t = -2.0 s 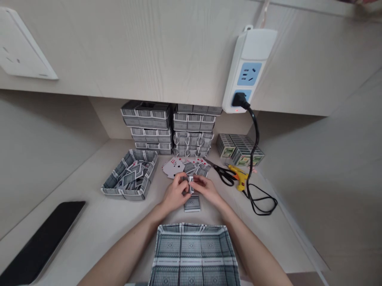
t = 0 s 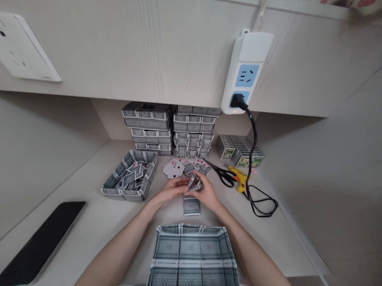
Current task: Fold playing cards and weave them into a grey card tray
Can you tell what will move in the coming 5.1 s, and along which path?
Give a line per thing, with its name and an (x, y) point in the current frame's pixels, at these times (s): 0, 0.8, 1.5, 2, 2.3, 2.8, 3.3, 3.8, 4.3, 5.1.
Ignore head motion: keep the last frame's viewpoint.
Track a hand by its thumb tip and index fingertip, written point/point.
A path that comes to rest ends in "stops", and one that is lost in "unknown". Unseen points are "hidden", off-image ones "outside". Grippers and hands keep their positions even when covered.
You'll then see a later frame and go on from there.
folded grey card square: (194, 183) (188, 181) (190, 183) (191, 183) (189, 180) (191, 181) (196, 180) (195, 207) stops
two of spades card: (177, 168) (177, 168) (177, 168) (177, 168) (177, 168) (177, 168) (177, 168) (178, 171) (189, 173) (194, 175)
left hand: (189, 188)/(191, 180) (184, 188)/(187, 175) (186, 189)/(189, 177) (186, 189)/(190, 177) (186, 188)/(187, 175) (189, 190)/(190, 177) (184, 183)/(187, 172) (181, 181)/(179, 173) (183, 184)/(189, 175) (177, 180)/(178, 173)
right hand: (188, 194)/(193, 172) (193, 184)/(194, 182) (193, 185)/(197, 186) (194, 184)/(197, 186) (193, 184)/(194, 181) (193, 187)/(196, 186) (202, 177)/(201, 179) (195, 185)/(195, 191) (205, 173)/(196, 181) (203, 177)/(201, 179)

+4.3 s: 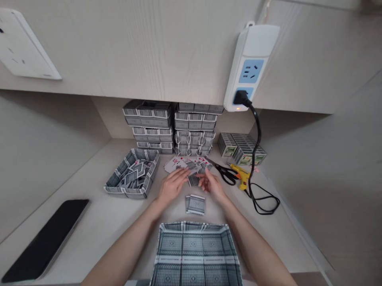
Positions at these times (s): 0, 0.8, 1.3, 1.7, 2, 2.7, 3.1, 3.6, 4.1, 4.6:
two of spades card: (192, 171) (196, 173) (195, 174) (197, 174) (196, 174) (193, 176) (192, 177) stops
ace of spades card: (178, 165) (178, 165) (178, 167) (191, 174) (193, 176) (192, 178) (191, 179) (191, 180) (192, 178) (191, 181)
left hand: (186, 181)/(191, 173) (179, 178)/(179, 171) (178, 177)/(181, 170) (186, 183)/(194, 179) (190, 186)/(196, 179) (185, 177)/(185, 178) (185, 178)/(184, 180) (186, 181)/(184, 184) (184, 175)/(186, 181) (188, 180)/(188, 185)
right hand: (207, 171)/(198, 178) (204, 175)/(203, 177) (200, 178)/(201, 176) (201, 178)/(198, 176) (200, 179)/(196, 178) (200, 178)/(198, 179) (198, 178)/(198, 181) (197, 181)/(198, 186) (199, 178)/(198, 182) (197, 181)/(195, 184)

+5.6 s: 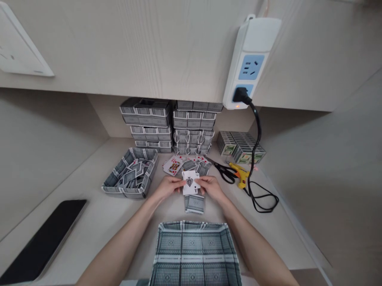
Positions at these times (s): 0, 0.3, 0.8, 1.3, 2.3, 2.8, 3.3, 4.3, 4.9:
left hand: (188, 183)/(185, 188) (188, 184)/(185, 188) (187, 180)/(180, 188) (183, 177)/(183, 186) (188, 180)/(183, 189) (191, 183)/(188, 192) (193, 185)/(192, 193) (190, 182)/(188, 184) (189, 183)/(185, 188)
right hand: (196, 181)/(194, 184) (196, 181)/(194, 184) (194, 182)/(193, 186) (194, 182)/(193, 188) (198, 179)/(196, 180) (200, 177)/(197, 177) (200, 177)/(198, 176) (198, 176)/(199, 180) (197, 178)/(200, 181)

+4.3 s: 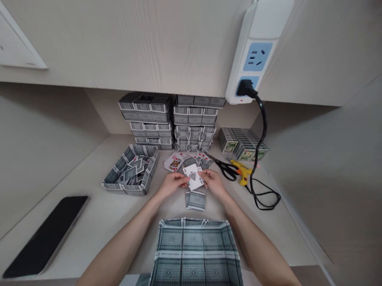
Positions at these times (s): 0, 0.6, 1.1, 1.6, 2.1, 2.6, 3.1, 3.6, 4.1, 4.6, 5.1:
left hand: (190, 179)/(189, 181) (190, 180)/(186, 185) (191, 179)/(186, 185) (189, 178)/(184, 184) (192, 181)/(190, 188) (192, 181)/(190, 189) (191, 183)/(189, 189) (192, 183)/(192, 185) (191, 181)/(191, 187) (189, 176)/(189, 183) (193, 177)/(191, 185)
right hand: (199, 173)/(199, 177) (198, 175)/(201, 178) (198, 176)/(201, 178) (198, 175)/(199, 176) (198, 177)/(197, 178) (201, 175)/(199, 168) (202, 175)/(198, 172) (203, 175)/(200, 168) (199, 177)/(197, 176) (199, 176)/(197, 177) (203, 169)/(191, 175)

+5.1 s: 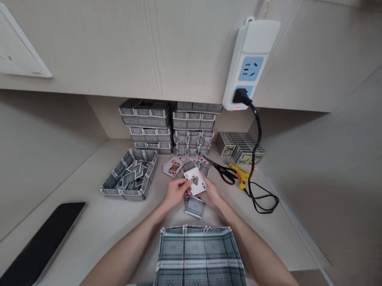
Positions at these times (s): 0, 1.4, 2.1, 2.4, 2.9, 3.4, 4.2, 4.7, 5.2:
ace of spades card: (195, 181) (190, 181) (190, 182) (190, 182) (189, 184) (189, 186) (190, 191) stops
left hand: (192, 181)/(191, 189) (185, 177)/(187, 175) (184, 177)/(185, 175) (185, 178)/(186, 173) (185, 178)/(184, 178) (184, 179)/(185, 179) (184, 183)/(189, 185) (190, 178)/(188, 186) (190, 179)/(187, 188)
right hand: (202, 172)/(191, 179) (193, 178)/(190, 178) (195, 179)/(195, 177) (195, 179)/(195, 177) (196, 179)/(195, 178) (196, 180)/(195, 180) (193, 179)/(193, 186) (194, 181)/(193, 186) (192, 182)/(191, 188)

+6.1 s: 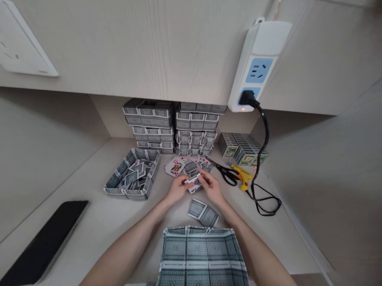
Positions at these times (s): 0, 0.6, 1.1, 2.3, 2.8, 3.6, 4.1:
left hand: (195, 184)/(191, 184) (187, 174)/(188, 181) (187, 176)/(188, 182) (185, 179)/(188, 178) (185, 180)/(188, 180) (188, 183)/(191, 185) (191, 182)/(192, 181)
right hand: (200, 179)/(198, 171) (200, 178)/(201, 179) (195, 183)/(195, 178) (196, 181)/(195, 180) (196, 181)/(195, 180) (197, 178)/(189, 189) (196, 181)/(191, 189)

